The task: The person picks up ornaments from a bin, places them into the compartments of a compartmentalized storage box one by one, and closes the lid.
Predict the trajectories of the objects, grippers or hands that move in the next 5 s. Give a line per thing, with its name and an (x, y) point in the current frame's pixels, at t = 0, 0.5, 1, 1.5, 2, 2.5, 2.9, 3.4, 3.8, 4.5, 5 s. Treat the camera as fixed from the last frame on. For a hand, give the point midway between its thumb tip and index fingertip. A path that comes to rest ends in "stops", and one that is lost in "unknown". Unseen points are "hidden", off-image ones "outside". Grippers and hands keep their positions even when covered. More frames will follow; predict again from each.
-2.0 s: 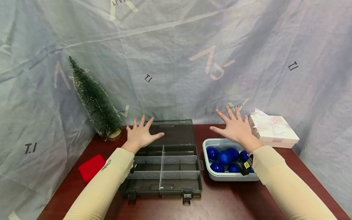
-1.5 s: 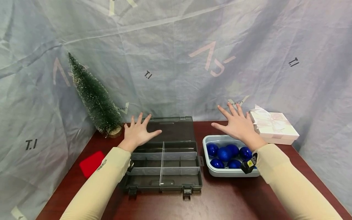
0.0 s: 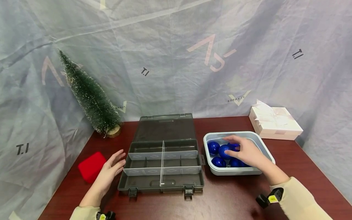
blue glitter ball ornament: (225, 152) (226, 151) (225, 149) (209, 136) (174, 136) (156, 138) (152, 142) (149, 146) (148, 148) stops
right hand: (226, 145) (226, 150) (226, 148) (210, 135) (175, 135) (158, 135) (154, 140) (150, 144) (148, 146) (157, 138) (196, 132)

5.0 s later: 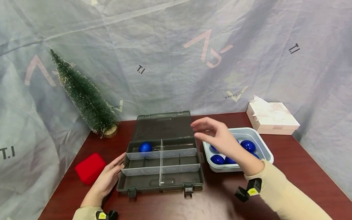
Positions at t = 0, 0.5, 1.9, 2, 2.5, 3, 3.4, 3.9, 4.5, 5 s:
shiny blue ball ornament: (214, 148) (214, 148) (202, 132) (194, 133) (178, 138) (177, 144) stops
shiny blue ball ornament: (217, 160) (217, 160) (217, 160) (217, 160) (217, 160) (217, 160) (217, 160) (217, 160) (216, 158) (218, 149)
right hand: (195, 131) (217, 136) (204, 132) (198, 132) (181, 137) (179, 144) (179, 140) (206, 141) (215, 159) (217, 148)

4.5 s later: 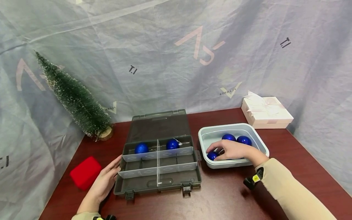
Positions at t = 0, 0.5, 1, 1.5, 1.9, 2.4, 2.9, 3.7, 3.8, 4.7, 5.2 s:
shiny blue ball ornament: (213, 156) (214, 147) (185, 147) (140, 152) (131, 158) (132, 163) stops
satin blue ball ornament: (224, 157) (224, 157) (224, 157) (224, 157) (224, 157) (224, 157) (224, 157) (224, 157) (224, 157) (222, 154) (211, 142)
right hand: (212, 157) (213, 146) (186, 144) (143, 149) (132, 155) (131, 162) (133, 161) (199, 143) (209, 143) (223, 154) (213, 141)

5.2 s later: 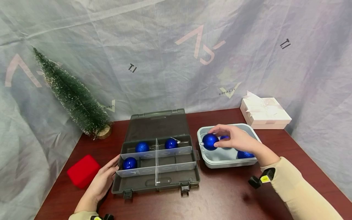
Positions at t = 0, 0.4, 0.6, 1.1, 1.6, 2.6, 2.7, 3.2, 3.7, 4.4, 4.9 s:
satin blue ball ornament: (210, 142) (181, 148) (162, 155) (148, 156) (148, 162) stops
satin blue ball ornament: (225, 139) (225, 139) (225, 139) (225, 139) (225, 139) (225, 139) (225, 139) (226, 140) (226, 140) (200, 140) (167, 153)
right hand: (212, 141) (183, 146) (166, 151) (152, 153) (152, 156) (223, 127) (226, 129) (227, 137) (227, 138) (204, 137) (171, 149)

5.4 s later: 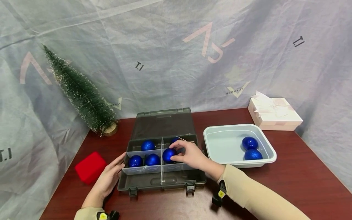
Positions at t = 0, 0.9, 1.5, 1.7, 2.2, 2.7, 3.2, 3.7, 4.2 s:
shiny blue ball ornament: (250, 144) (250, 144) (248, 142) (247, 142) (239, 142) (215, 137) (191, 152) (189, 157) (191, 158)
right hand: (172, 154) (200, 138) (242, 136) (241, 139) (238, 139) (218, 135) (194, 149) (192, 154) (224, 137)

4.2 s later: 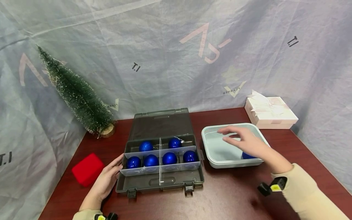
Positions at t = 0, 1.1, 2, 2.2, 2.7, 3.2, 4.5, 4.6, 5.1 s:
blue glitter ball ornament: (249, 155) (246, 154) (196, 144) (176, 154) (142, 175) (141, 178) (146, 181) stops
left hand: (126, 160) (126, 160) (125, 160) (125, 160) (126, 159) (125, 160) (119, 145) (118, 136) (126, 116)
right hand: (222, 136) (243, 153) (200, 140) (179, 149) (145, 170) (142, 177) (174, 152) (183, 139) (196, 102)

